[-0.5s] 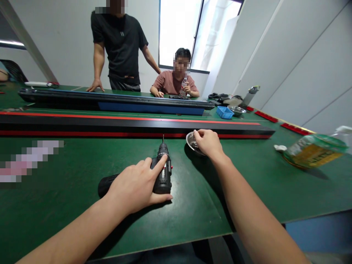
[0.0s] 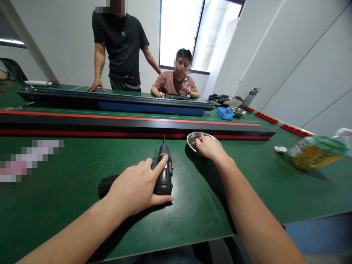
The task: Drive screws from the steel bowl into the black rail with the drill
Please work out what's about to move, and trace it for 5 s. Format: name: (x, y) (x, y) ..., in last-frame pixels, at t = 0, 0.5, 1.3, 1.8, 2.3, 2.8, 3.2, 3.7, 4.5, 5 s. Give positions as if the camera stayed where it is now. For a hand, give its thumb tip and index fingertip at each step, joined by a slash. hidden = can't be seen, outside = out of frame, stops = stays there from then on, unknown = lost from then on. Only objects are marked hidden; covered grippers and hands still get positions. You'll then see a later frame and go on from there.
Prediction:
small dark screw: hidden hidden hidden hidden hidden hidden (193, 133) (168, 135) (164, 137) (164, 137)
left hand: (171, 195)/(168, 157) (170, 195)/(168, 157) (170, 195)/(168, 157) (170, 195)/(168, 157) (170, 195)/(167, 157) (170, 196)/(167, 157) (170, 200)/(168, 159) (169, 204)/(168, 160) stops
right hand: (197, 140)/(196, 145) (196, 141)/(194, 148) (197, 137)/(192, 139) (197, 137)/(192, 139) (196, 138)/(192, 139) (194, 144)/(192, 138) (193, 138)/(193, 133) (169, 134)/(169, 130) (165, 136)/(166, 132) (167, 134)/(165, 132)

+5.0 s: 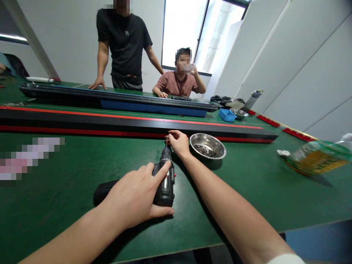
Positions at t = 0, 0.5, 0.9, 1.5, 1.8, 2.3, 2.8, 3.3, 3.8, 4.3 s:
black cordless drill: (164, 183) (165, 183) (164, 183) (164, 183) (164, 183) (165, 176) (165, 174) (165, 173) (163, 178) (164, 178)
left hand: (171, 209)/(170, 163) (171, 209)/(170, 163) (171, 209)/(170, 163) (171, 208)/(170, 162) (171, 208)/(170, 162) (172, 198)/(169, 158) (173, 195)/(169, 156) (172, 195)/(169, 157) (171, 199)/(170, 159) (170, 199)/(170, 159)
right hand: (169, 135)/(167, 133) (170, 129)/(164, 137) (170, 129)/(165, 137) (170, 129)/(164, 137) (170, 129)/(164, 137) (175, 129)/(169, 134) (174, 130)/(168, 135) (171, 131)/(167, 134) (209, 122)/(198, 135) (205, 126)/(197, 140)

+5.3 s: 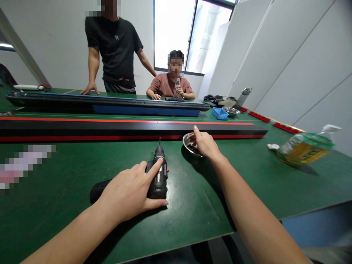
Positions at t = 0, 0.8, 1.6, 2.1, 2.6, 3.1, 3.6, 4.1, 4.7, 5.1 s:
small dark screw: hidden hidden hidden hidden hidden hidden hidden (190, 144) (191, 141) (170, 136)
right hand: (194, 126)/(189, 141) (193, 127)/(189, 141) (191, 132)/(189, 141) (191, 139)/(190, 147) (191, 142)/(191, 149) (191, 140)/(189, 144) (192, 142)/(189, 141) (193, 146)/(191, 140) (192, 142)/(192, 136) (168, 135)/(173, 129)

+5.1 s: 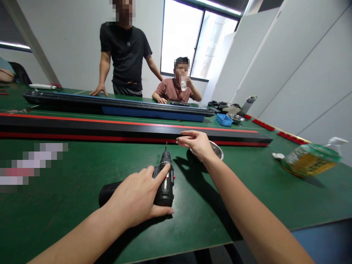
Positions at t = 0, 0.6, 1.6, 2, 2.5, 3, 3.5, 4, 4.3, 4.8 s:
black cordless drill: (164, 185) (164, 184) (165, 185) (165, 184) (164, 178) (165, 178) (164, 178) stops
small dark screw: (177, 141) (167, 141) (167, 142) (167, 142) (166, 140) (167, 140) hidden hidden hidden hidden
left hand: (170, 209)/(170, 165) (171, 210)/(170, 166) (171, 210)/(170, 166) (171, 207)/(169, 164) (172, 199)/(169, 161) (173, 199)/(169, 160) (172, 198)/(169, 161) (170, 199)/(169, 161) stops
right hand: (176, 139)/(180, 134) (169, 141)/(168, 139) (170, 140)/(166, 140) (169, 141)/(166, 141) (171, 141)/(167, 140) (171, 141)/(166, 138) (199, 138)/(196, 145) (196, 149)/(196, 155) (194, 154)/(193, 154) (198, 152)/(195, 148)

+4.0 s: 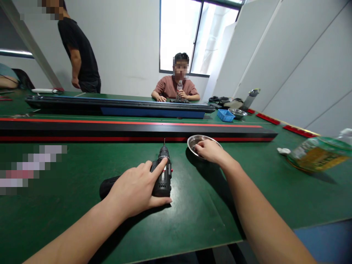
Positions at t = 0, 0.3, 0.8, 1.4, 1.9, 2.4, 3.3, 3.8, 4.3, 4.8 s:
black cordless drill: (162, 177) (162, 179) (162, 180) (163, 181) (163, 181) (163, 183) stops
small dark screw: hidden hidden (196, 145) (197, 144) (197, 145) (184, 136) (165, 139) stops
left hand: (169, 198)/(167, 159) (169, 200)/(167, 161) (169, 200)/(168, 160) (169, 203)/(168, 161) (169, 203)/(168, 162) (169, 207)/(168, 163) stops
right hand: (196, 146)/(196, 152) (194, 151)/(193, 152) (198, 149)/(195, 145) (198, 146)/(196, 145) (197, 146)/(195, 146) (184, 137)/(184, 136) (165, 136)/(166, 138) (169, 132)/(166, 139) stops

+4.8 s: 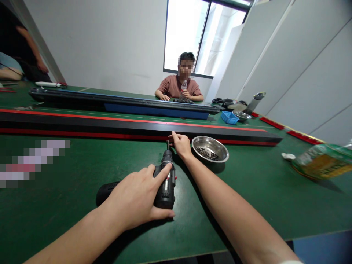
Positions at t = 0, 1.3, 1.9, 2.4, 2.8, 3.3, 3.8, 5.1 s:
black cordless drill: (165, 186) (166, 177) (166, 180) stops
left hand: (171, 211)/(171, 165) (174, 200)/(171, 159) (172, 201)/(172, 161) stops
right hand: (171, 131)/(167, 139) (175, 131)/(170, 139) (182, 128)/(177, 134) (202, 136)/(197, 144) (200, 142)/(201, 152) (197, 145)/(198, 154) (197, 148)/(197, 149) (200, 144)/(200, 144)

